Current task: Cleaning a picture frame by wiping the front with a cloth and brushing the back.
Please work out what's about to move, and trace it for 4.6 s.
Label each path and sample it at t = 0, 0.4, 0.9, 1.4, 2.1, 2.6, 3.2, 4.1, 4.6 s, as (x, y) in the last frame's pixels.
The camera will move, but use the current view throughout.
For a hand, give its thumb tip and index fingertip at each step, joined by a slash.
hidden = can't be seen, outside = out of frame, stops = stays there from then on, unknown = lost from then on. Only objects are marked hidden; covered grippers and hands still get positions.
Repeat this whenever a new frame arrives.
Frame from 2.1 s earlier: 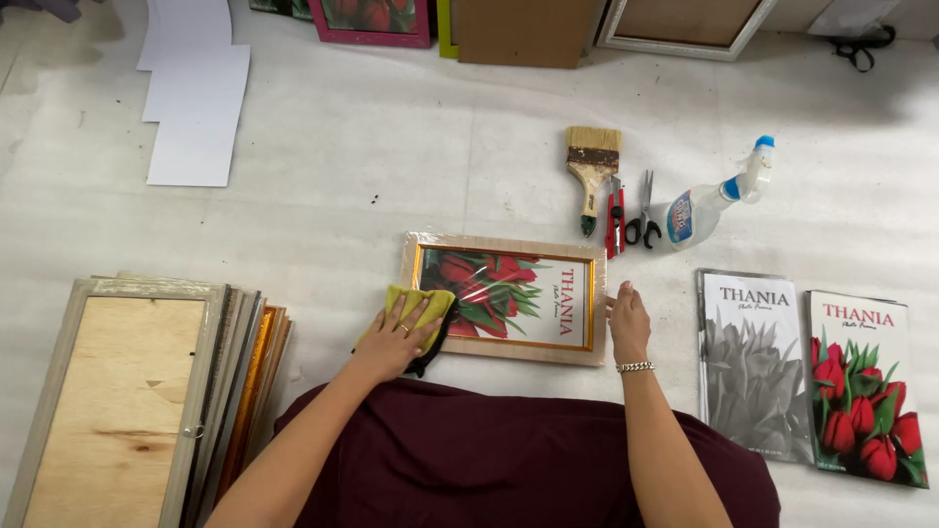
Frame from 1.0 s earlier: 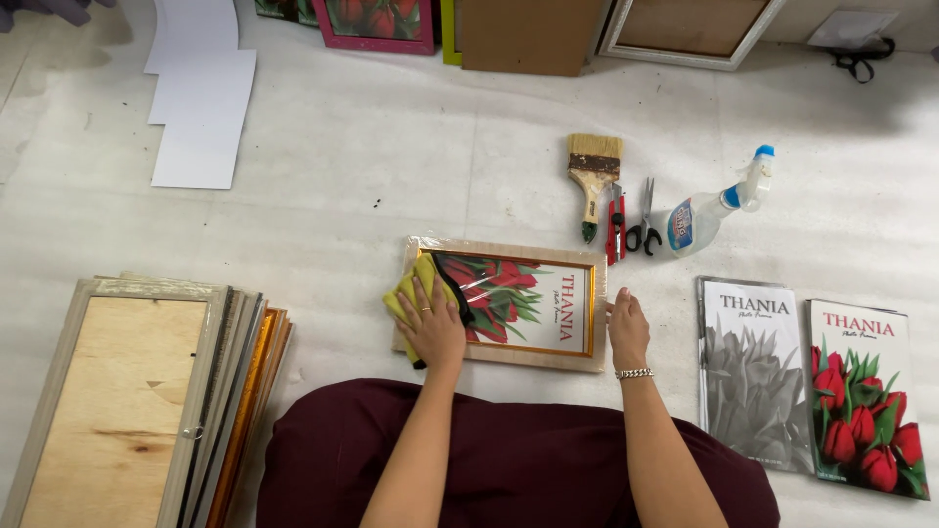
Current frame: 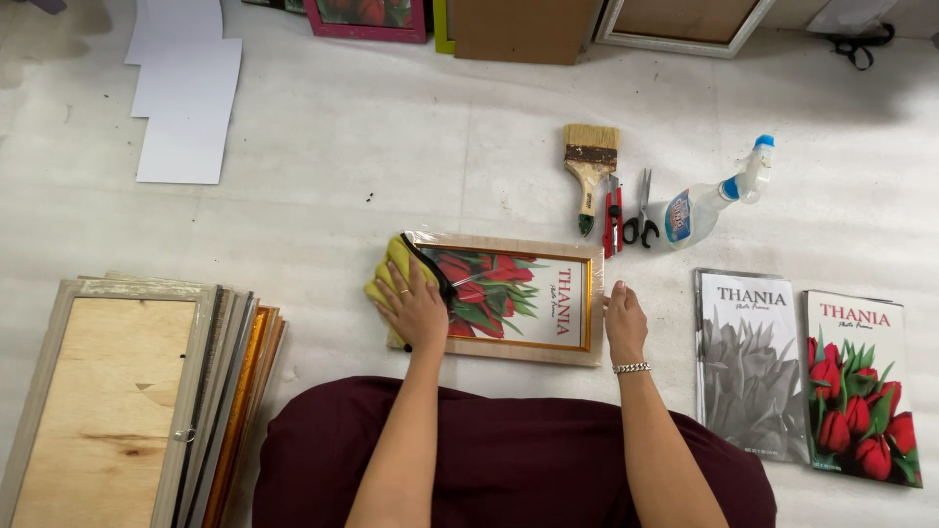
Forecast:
yellow cloth with black trim: (408, 285) (553, 297) (462, 274) (494, 266) (506, 277) (480, 283) (498, 292) (568, 324) (408, 308)
left hand: (430, 283)/(411, 258) (574, 309)/(578, 282) (484, 282)/(480, 253) (516, 277)/(510, 247) (523, 288)/(531, 264) (504, 293)/(497, 268) (519, 308)/(523, 283) (591, 351)/(599, 319) (434, 318)/(417, 290)

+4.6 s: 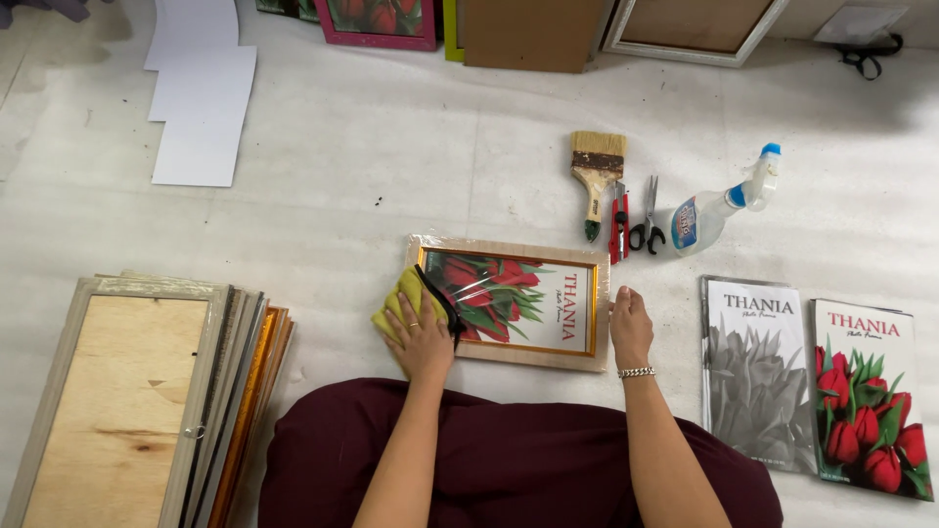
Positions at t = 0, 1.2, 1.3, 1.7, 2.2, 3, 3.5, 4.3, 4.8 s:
yellow cloth with black trim: (415, 309) (434, 318) (423, 317) (531, 326) (491, 297) (573, 319) (423, 274) (516, 280) (466, 271)
left hand: (441, 320)/(424, 292) (439, 345)/(455, 319) (431, 345)/(444, 321) (551, 357)/(564, 328) (517, 315)/(521, 286) (600, 345)/(606, 314) (449, 283)/(436, 256) (540, 296)/(538, 270) (492, 276)/(478, 251)

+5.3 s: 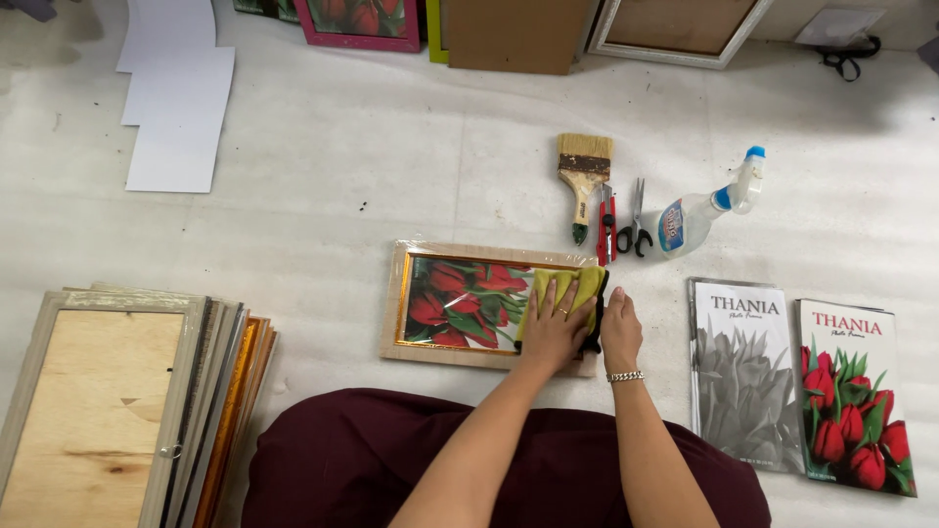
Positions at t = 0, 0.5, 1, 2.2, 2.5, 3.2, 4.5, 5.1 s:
yellow cloth with black trim: (563, 305) (422, 284) (509, 291) (556, 351) (497, 343) (512, 338) (540, 334) (427, 315)
left hand: (587, 331)/(595, 298) (448, 297)/(435, 266) (534, 306)/(513, 266) (571, 379)/(586, 353) (498, 363)/(516, 341) (517, 359)/(534, 341) (546, 357)/(562, 351) (430, 333)/(444, 324)

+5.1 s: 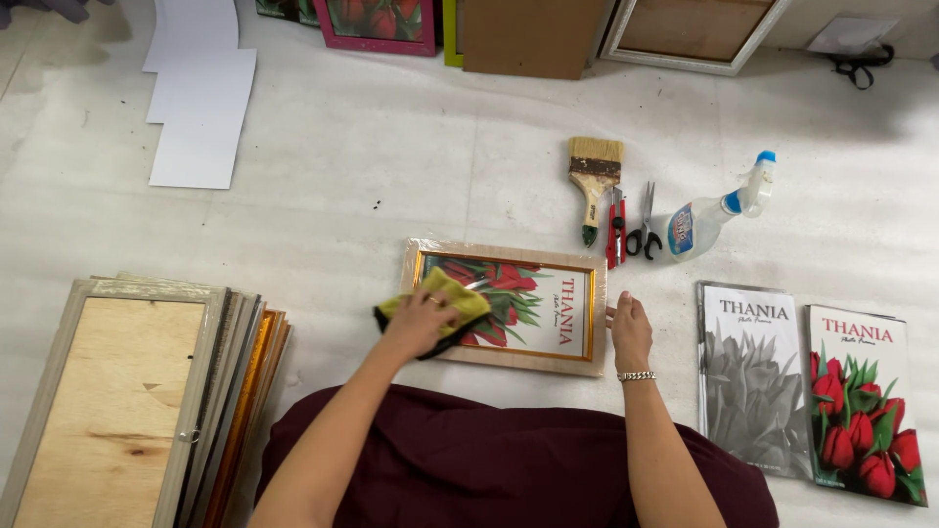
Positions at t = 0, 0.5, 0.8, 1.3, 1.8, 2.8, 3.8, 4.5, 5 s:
yellow cloth with black trim: (436, 311) (544, 322) (546, 315) (454, 289) (558, 296) (568, 285) (550, 287) (524, 286) (511, 335)
left hand: (438, 328)/(452, 320) (556, 347)/(563, 339) (550, 344)/(566, 329) (479, 305)/(468, 274) (569, 320)/(581, 295) (585, 304)/(596, 269) (552, 305)/(568, 274) (524, 299)/(539, 269) (512, 358)/(529, 325)

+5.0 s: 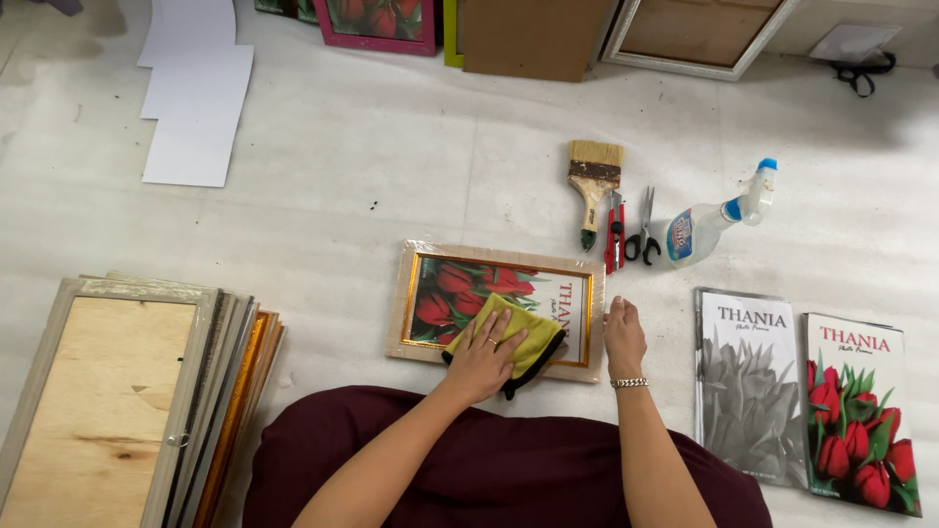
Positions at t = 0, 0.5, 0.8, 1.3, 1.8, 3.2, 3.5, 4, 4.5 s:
yellow cloth with black trim: (508, 340) (503, 284) (482, 338) (474, 277) (450, 326) (444, 288) (448, 333) (487, 300) (497, 292)
left hand: (508, 364)/(527, 330) (513, 299)/(518, 264) (486, 360)/(500, 325) (487, 286)/(486, 253) (462, 342)/(465, 308) (462, 303)/(457, 267) (465, 352)/(467, 315) (506, 320)/(505, 282) (515, 307)/(513, 270)

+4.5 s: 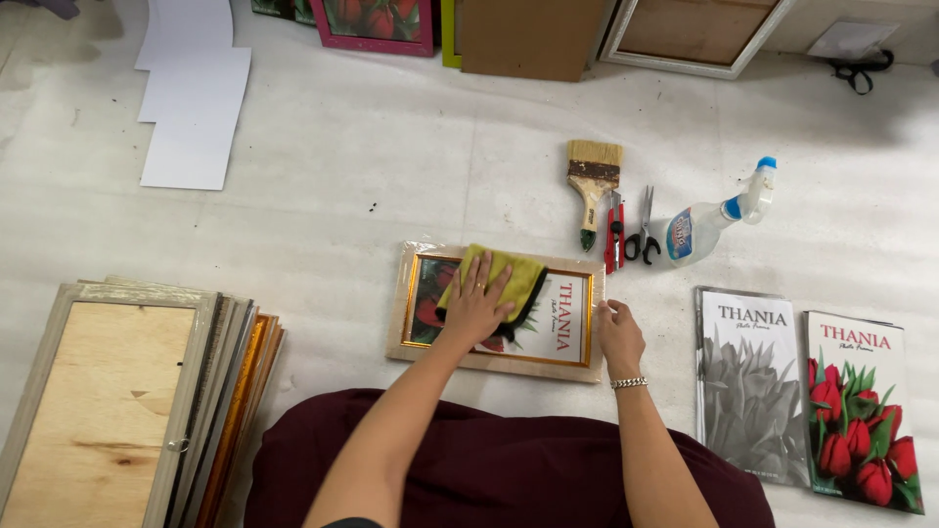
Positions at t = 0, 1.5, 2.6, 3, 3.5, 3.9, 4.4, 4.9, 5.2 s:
yellow cloth with black trim: (493, 289) (562, 324) (546, 358) (541, 333) (519, 320) (547, 312) (552, 286) (500, 267) (495, 298)
left hand: (512, 304)/(509, 266) (582, 343)/(588, 305) (563, 397)/(560, 368) (542, 334)/(528, 306) (502, 316)/(489, 283) (558, 349)/(564, 314) (550, 302)/(566, 288) (492, 285)/(513, 262) (488, 321)/(510, 302)
right hand: (604, 303)/(611, 305) (633, 293)/(621, 301) (633, 292)/(629, 298) (628, 291)/(623, 293) (626, 291)/(619, 293) (626, 289)/(611, 292) (624, 291)/(607, 294) (617, 290)/(600, 296) (613, 291)/(599, 297)

